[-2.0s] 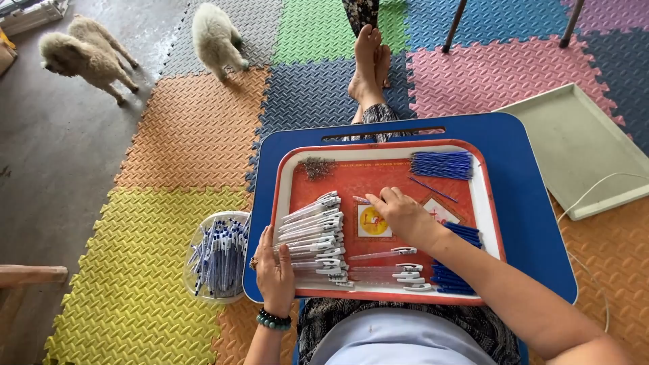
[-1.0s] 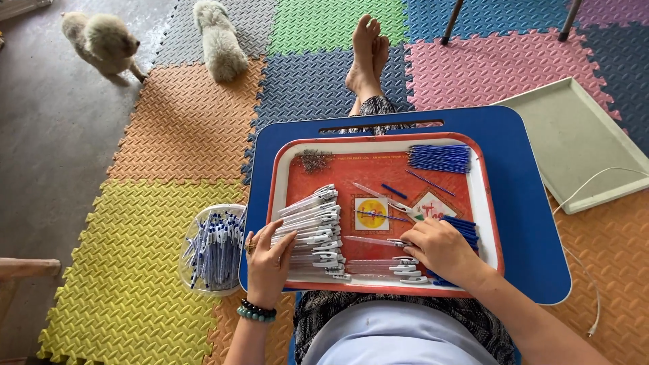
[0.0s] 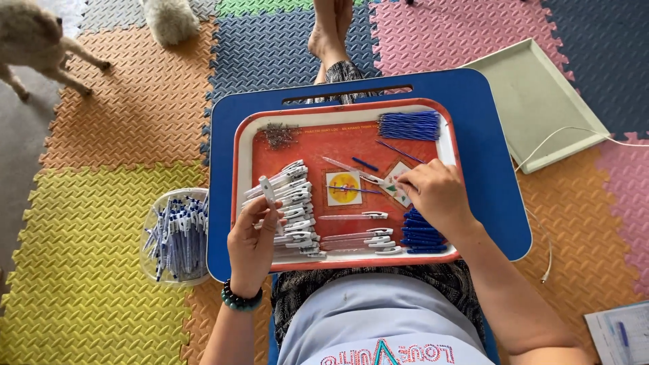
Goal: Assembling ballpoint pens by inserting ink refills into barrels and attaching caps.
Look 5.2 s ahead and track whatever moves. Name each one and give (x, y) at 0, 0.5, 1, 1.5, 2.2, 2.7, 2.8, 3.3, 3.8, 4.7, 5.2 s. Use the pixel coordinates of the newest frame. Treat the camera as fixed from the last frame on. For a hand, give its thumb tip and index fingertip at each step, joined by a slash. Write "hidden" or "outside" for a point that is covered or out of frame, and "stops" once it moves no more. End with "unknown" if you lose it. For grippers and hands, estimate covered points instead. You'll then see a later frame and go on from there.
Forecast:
pile of clear pen barrels with white clips: (292, 207) (292, 207) (292, 207) (292, 207) (290, 205) (292, 169) (293, 163) (292, 155) (288, 162) stops
pile of small metal springs: (278, 135) (278, 135) (274, 136) (326, 142) (382, 148) stops
clear pen barrel with white clip: (272, 204) (289, 201) (277, 217) (274, 235) hidden hidden hidden hidden hidden hidden hidden
thin blue ink refill: (401, 152) (401, 152) (401, 152) (401, 152) hidden hidden hidden hidden hidden (418, 148) (421, 152)
thin blue ink refill: (354, 190) (357, 199) (373, 197) stops
left hand: (273, 213)/(271, 197) (290, 212)/(270, 183) (291, 228)/(283, 214) (286, 252)/(270, 230) (289, 257)/(293, 219) (295, 212)/(293, 177) (294, 205)/(292, 171) (300, 205)/(296, 167) (365, 188)/(369, 171) (360, 181)/(364, 163) (363, 184)/(368, 168)
right hand: (401, 184)/(402, 181) (384, 196)/(385, 193) (295, 143)/(279, 139) (303, 142)/(294, 138) (405, 163)/(399, 152) (408, 156)/(410, 154) (400, 159)/(406, 153) (403, 165)/(402, 152) (396, 153)/(393, 145) (428, 160)/(429, 158) (428, 157)/(429, 158)

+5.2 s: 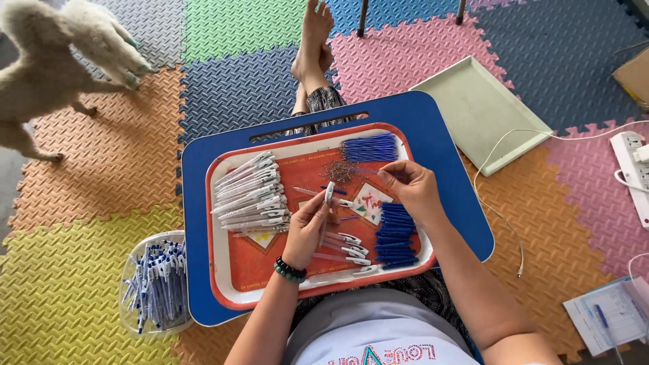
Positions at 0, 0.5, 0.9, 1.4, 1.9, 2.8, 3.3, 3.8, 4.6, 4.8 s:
clear pen barrel with white clip: (326, 211) (326, 209) (327, 210) (308, 199) (311, 200) (331, 215) (336, 222) stops
thin blue ink refill: (367, 170) (357, 178) (345, 172) hidden hidden hidden hidden hidden hidden hidden
left hand: (325, 205)/(328, 189) (326, 204)/(330, 188) (328, 206)/(332, 191) (299, 196)/(301, 179) (307, 200)/(293, 174) (330, 213)/(320, 179) (336, 222)/(333, 185) (340, 225)/(342, 198) stops
right hand: (381, 173)/(382, 174) (370, 173)/(373, 174) (347, 153)/(353, 135) (338, 188)/(339, 183) (336, 191)/(336, 187) (346, 187)/(347, 180) (353, 186)/(351, 181) (350, 180)/(351, 171) (343, 183)/(342, 186) (344, 185)/(344, 189)

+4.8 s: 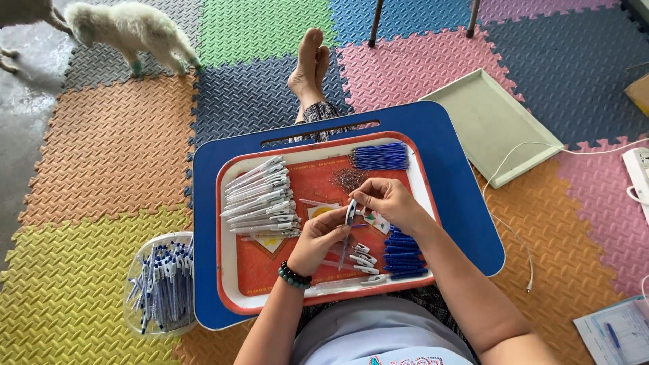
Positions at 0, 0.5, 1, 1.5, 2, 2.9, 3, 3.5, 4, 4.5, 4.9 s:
clear pen barrel with white clip: (347, 230) (329, 219) (332, 222) (332, 222) (335, 228) (254, 266) (263, 273) (270, 282) (265, 280) stops
blue plastic pen cap: (354, 200) (329, 186) (333, 188) (324, 191) (328, 195) (290, 265) (298, 270) (302, 277) (300, 277) hidden hidden
clear pen barrel with white clip: (353, 283) (353, 283) (353, 283) (353, 283) (353, 283) (353, 283) (353, 283) (353, 283) (357, 281) (327, 247) (325, 246)
left hand: (346, 230)/(348, 208) (327, 214)/(328, 191) (331, 217)/(330, 193) (330, 220)/(321, 185) (330, 215)/(325, 189) (284, 274)/(291, 258) (286, 276)/(297, 265) (296, 283)/(300, 275) (355, 291)/(354, 275) (330, 246)/(335, 239) (329, 247)/(333, 237)
right hand: (353, 194)/(352, 197) (363, 183)/(362, 178) (374, 190)/(377, 186) (388, 177)/(379, 166) (382, 180)/(378, 176) (383, 181)/(380, 174) (384, 181)/(379, 174) (379, 181)/(375, 175) (378, 180)/(374, 174) (342, 205)/(343, 196) (337, 219)/(338, 211)

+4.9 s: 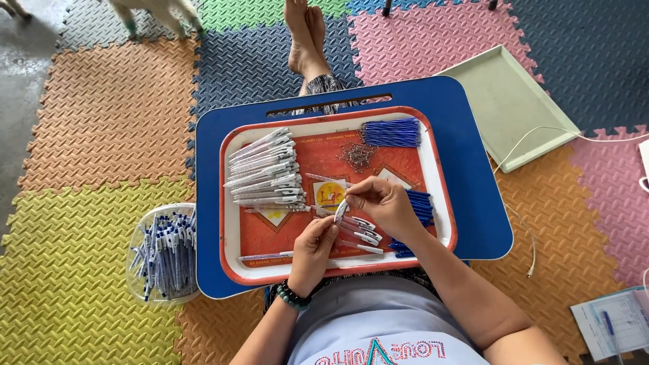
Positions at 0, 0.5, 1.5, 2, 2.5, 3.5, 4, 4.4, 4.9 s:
thin blue ink refill: (352, 208) (348, 208) (358, 194) hidden hidden hidden hidden hidden hidden
left hand: (336, 228)/(341, 217) (329, 230)/(328, 214) (337, 234)/(342, 215) (331, 233)/(335, 215) (330, 231)/(332, 213) (328, 226)/(330, 213) (334, 230)/(336, 218) stops
right hand: (346, 199)/(347, 191) (366, 207)/(367, 204) (366, 183)/(369, 173) (420, 185)/(417, 184) (394, 175)/(393, 171) (416, 190)/(417, 185) (407, 162)/(406, 148) (410, 156)/(413, 153) (409, 157)/(412, 155)

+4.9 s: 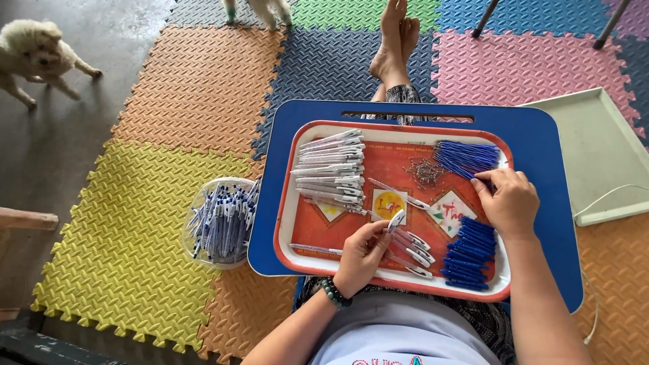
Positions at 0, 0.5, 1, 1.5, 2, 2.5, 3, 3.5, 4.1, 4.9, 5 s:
thin blue ink refill: (460, 171) (460, 172) (451, 192) (435, 199) (492, 177) stops
blue plastic pen cap: hidden hidden hidden hidden hidden (472, 221) (441, 208) (434, 197) (414, 205) (411, 212) (412, 212)
left hand: (390, 239)/(393, 224) (389, 239)/(392, 224) (385, 235)/(389, 220) (388, 237)/(393, 222) (374, 229)/(374, 212) (378, 231)/(378, 215) (382, 233)/(384, 217) (385, 234)/(387, 218) (387, 239)/(391, 223) (384, 238)/(389, 229) (384, 237)/(389, 229)
right hand: (477, 179)/(481, 177) (477, 178)/(480, 176) (479, 179)/(480, 179) (457, 179)/(458, 177) (473, 170)/(477, 168) (481, 230)/(481, 222) (443, 215)/(443, 209) (432, 195)/(429, 189) (415, 202)/(413, 191) (417, 202)/(410, 203) (416, 205)/(411, 207)

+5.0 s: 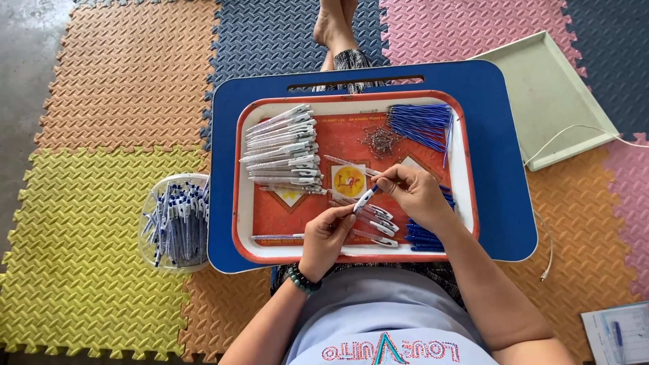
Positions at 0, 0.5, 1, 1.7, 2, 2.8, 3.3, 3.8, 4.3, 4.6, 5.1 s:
clear pen barrel with white clip: (350, 214) (351, 215) (352, 215) (286, 218) (288, 231) (284, 234) stops
thin blue ink refill: (446, 145) (446, 145) (446, 145) (446, 145) (446, 145) (446, 145) (446, 145) (446, 145) (446, 145) (450, 143) (447, 125)
blue plastic pen cap: (375, 188) (373, 191) (374, 192) (315, 216) (318, 229) hidden hidden hidden hidden hidden hidden
clear pen barrel with white clip: (369, 236) (369, 236) (369, 236) (369, 236) (369, 236) (362, 209) stops
left hand: (351, 216)/(355, 207) (354, 219)/(357, 209) (353, 218)/(356, 208) (283, 217)/(290, 213) (292, 228)/(296, 215) (354, 220)/(358, 213) (357, 226)/(361, 217) (357, 227)/(362, 220) (355, 224)/(360, 216) stops
right hand: (378, 179)/(374, 182) (375, 187)/(370, 192) (374, 184)/(380, 198) (407, 162)/(409, 159) (397, 165)/(399, 161) (404, 175)/(403, 167) (379, 189)/(380, 178) (379, 188)/(383, 178) (433, 154)/(435, 154) (447, 146)/(456, 149) (426, 151)/(428, 148)

